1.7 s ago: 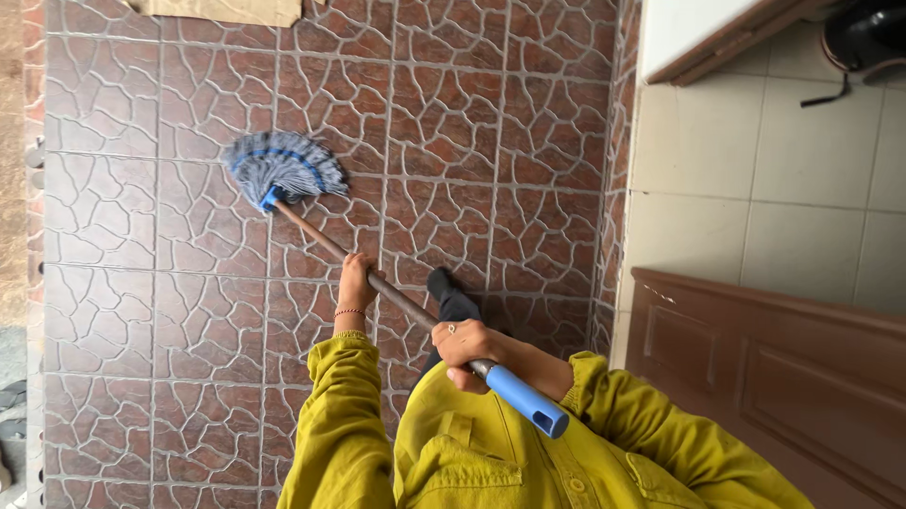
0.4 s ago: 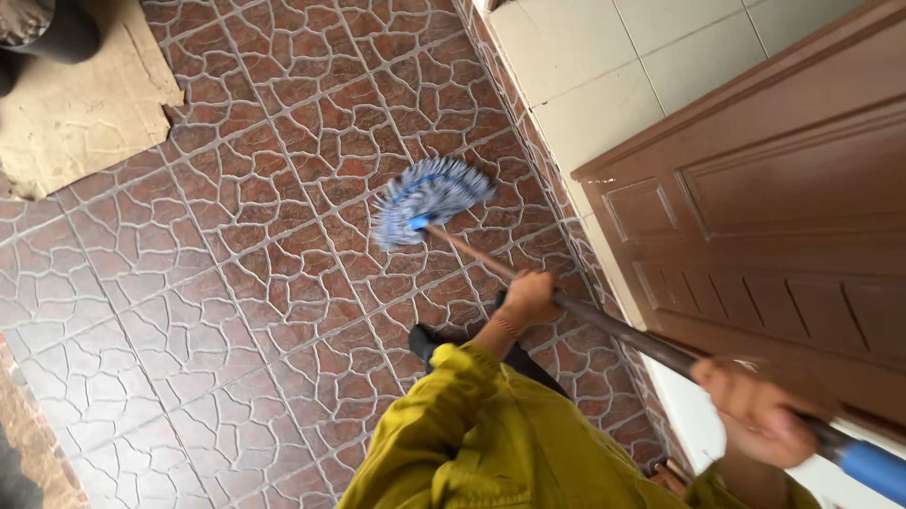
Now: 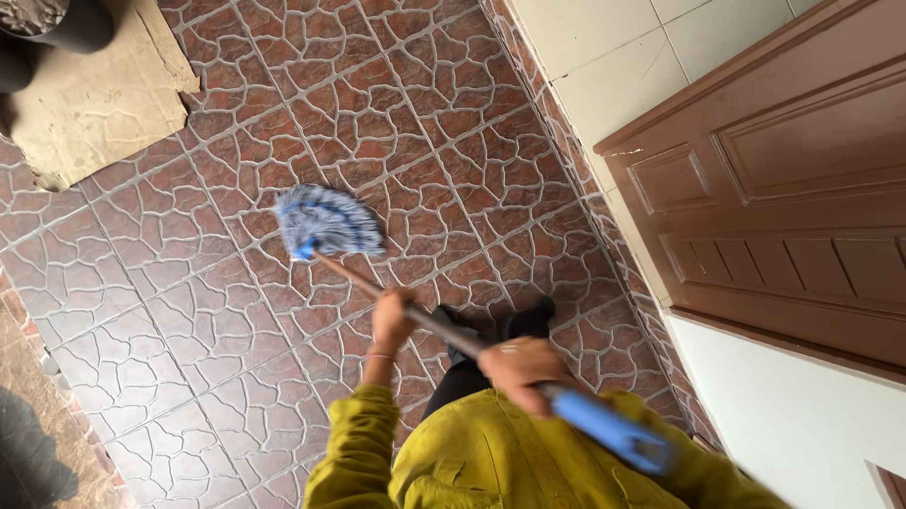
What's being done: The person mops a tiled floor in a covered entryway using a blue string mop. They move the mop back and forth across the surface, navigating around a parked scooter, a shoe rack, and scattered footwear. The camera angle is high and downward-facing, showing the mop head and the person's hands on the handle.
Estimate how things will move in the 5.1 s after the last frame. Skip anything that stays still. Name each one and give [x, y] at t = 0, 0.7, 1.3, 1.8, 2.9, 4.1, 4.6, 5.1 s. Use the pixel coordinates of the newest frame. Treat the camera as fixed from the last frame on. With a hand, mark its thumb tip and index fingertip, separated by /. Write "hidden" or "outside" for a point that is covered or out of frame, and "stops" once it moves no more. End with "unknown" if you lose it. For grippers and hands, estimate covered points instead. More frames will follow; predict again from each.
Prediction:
blue string mop: [432, 322] [587, 363] [752, 417] [659, 296] [801, 323] [461, 441] [664, 418] [811, 436]
left hand: [421, 306]/[417, 303] [553, 334]/[549, 331] [701, 399]/[701, 392] [616, 286]/[617, 274] [748, 319]/[747, 300] [437, 405]/[431, 406] [619, 370]/[608, 367] [757, 391]/[748, 384]
right hand: [513, 387]/[527, 384] [761, 492]/[741, 493] outside [784, 420]/[766, 427] outside [547, 507]/[559, 504] outside outside

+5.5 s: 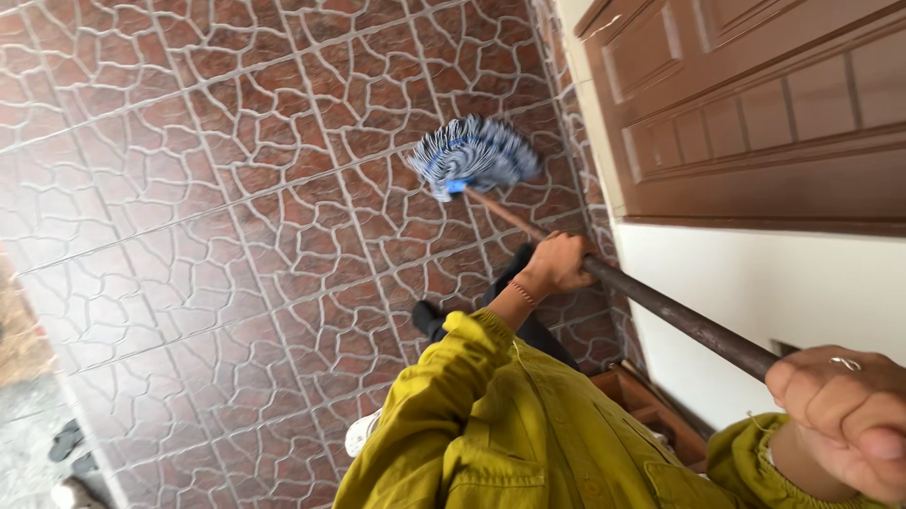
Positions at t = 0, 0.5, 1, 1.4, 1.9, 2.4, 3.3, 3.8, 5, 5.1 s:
blue string mop: [609, 274] [388, 367] [492, 353] [702, 365] [668, 405] [417, 426] [643, 430] [683, 498] [513, 417] [490, 404]
left hand: [604, 271]/[587, 269] [374, 335]/[375, 332] [468, 326]/[461, 325] [655, 339]/[650, 332] [638, 378]/[643, 359] [398, 389]/[398, 389] [590, 364]/[579, 368] [624, 443]/[624, 432] [489, 344]/[494, 340] [480, 332]/[480, 324]
right hand: [869, 432]/[854, 441] [443, 463]/[468, 454] [637, 470]/[652, 463] outside outside outside outside outside outside outside

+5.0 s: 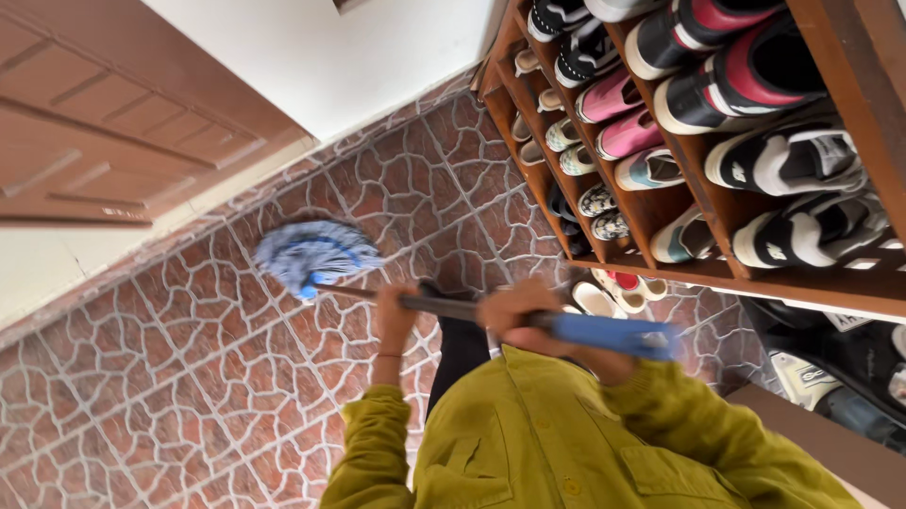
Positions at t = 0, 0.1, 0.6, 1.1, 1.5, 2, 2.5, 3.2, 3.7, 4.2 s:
blue string mop: [432, 305] [430, 324] [624, 338] [681, 435] [565, 495] outside outside outside outside outside
left hand: [417, 294]/[410, 291] [411, 301]/[401, 303] [588, 313]/[581, 308] [654, 402]/[641, 401] [541, 451]/[528, 445] [458, 474]/[451, 489] outside outside outside outside
right hand: [510, 345]/[514, 340] [512, 370]/[519, 361] [868, 477]/[834, 460] outside outside outside outside outside outside outside

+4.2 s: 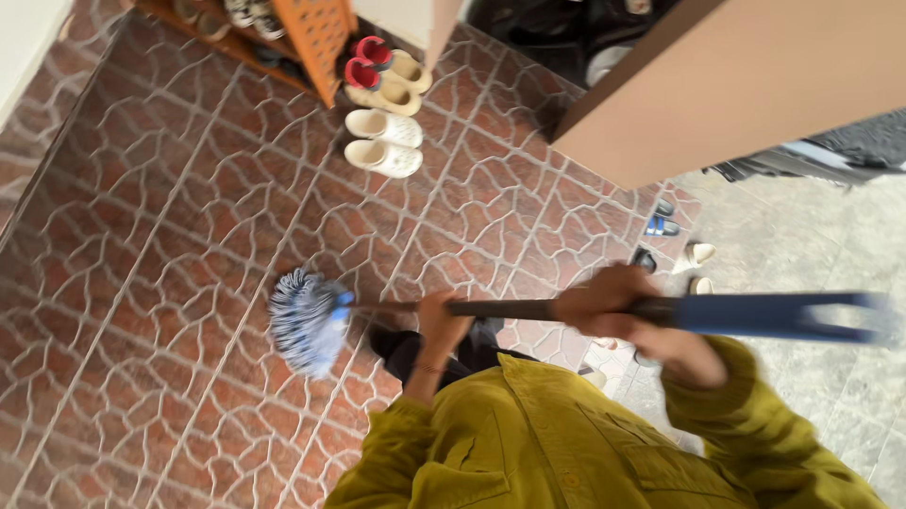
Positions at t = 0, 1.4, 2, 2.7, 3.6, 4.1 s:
blue string mop: [484, 308] [596, 211] [637, 404] [514, 396] outside outside
left hand: [471, 302]/[457, 312] [561, 226]/[557, 217] [602, 388]/[605, 383] [501, 374]/[491, 358] [573, 480]/[570, 470] outside
right hand: [608, 333]/[607, 336] [697, 282]/[666, 309] outside outside outside outside

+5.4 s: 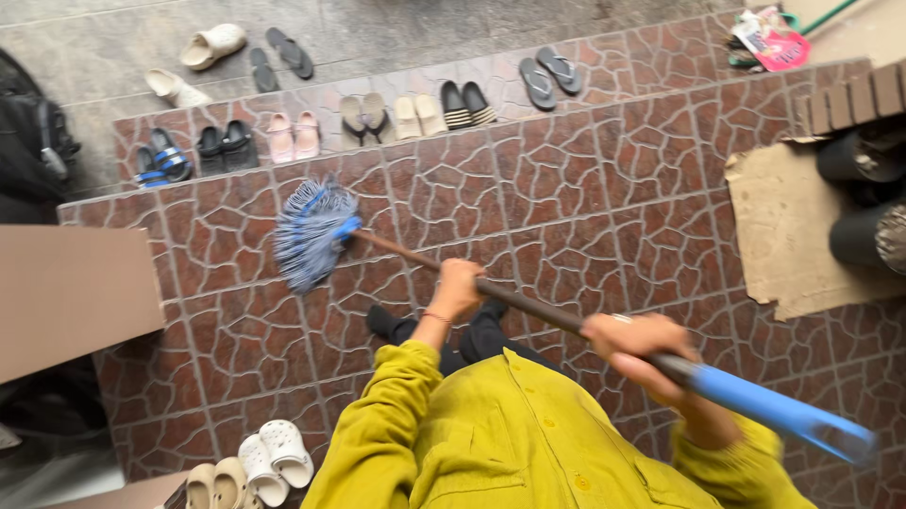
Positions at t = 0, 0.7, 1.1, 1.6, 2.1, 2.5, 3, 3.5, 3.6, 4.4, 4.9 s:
blue string mop: [507, 297] [629, 338] [446, 392] [388, 416] [647, 401] [669, 414] [466, 496] outside outside outside outside
left hand: [483, 287]/[480, 283] [603, 331]/[606, 314] [437, 367]/[426, 363] [382, 386]/[368, 390] [612, 366]/[607, 360] [638, 389]/[639, 374] [448, 446]/[441, 445] [397, 459]/[384, 463] [446, 467]/[436, 463] outside outside
right hand: [626, 365]/[634, 373] [809, 487]/[800, 502] [538, 508]/[549, 508] [454, 497]/[467, 494] outside outside outside outside outside outside outside

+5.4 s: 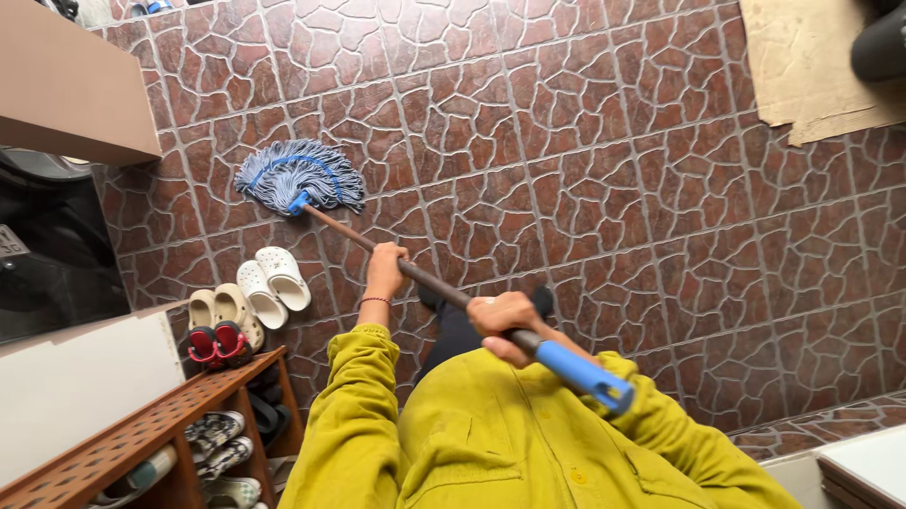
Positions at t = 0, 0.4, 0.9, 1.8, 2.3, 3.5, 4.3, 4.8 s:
blue string mop: [425, 279] [624, 299] [752, 361] [490, 421] [691, 484] outside outside outside
left hand: [413, 264]/[404, 262] [587, 287]/[585, 270] [709, 346]/[710, 339] [471, 370]/[462, 368] [644, 426]/[646, 409] [480, 485]/[471, 480] [727, 457]/[720, 450] [723, 482]/[702, 468]
right hand: [489, 342]/[505, 340] [825, 412]/[786, 393] outside outside outside outside outside outside

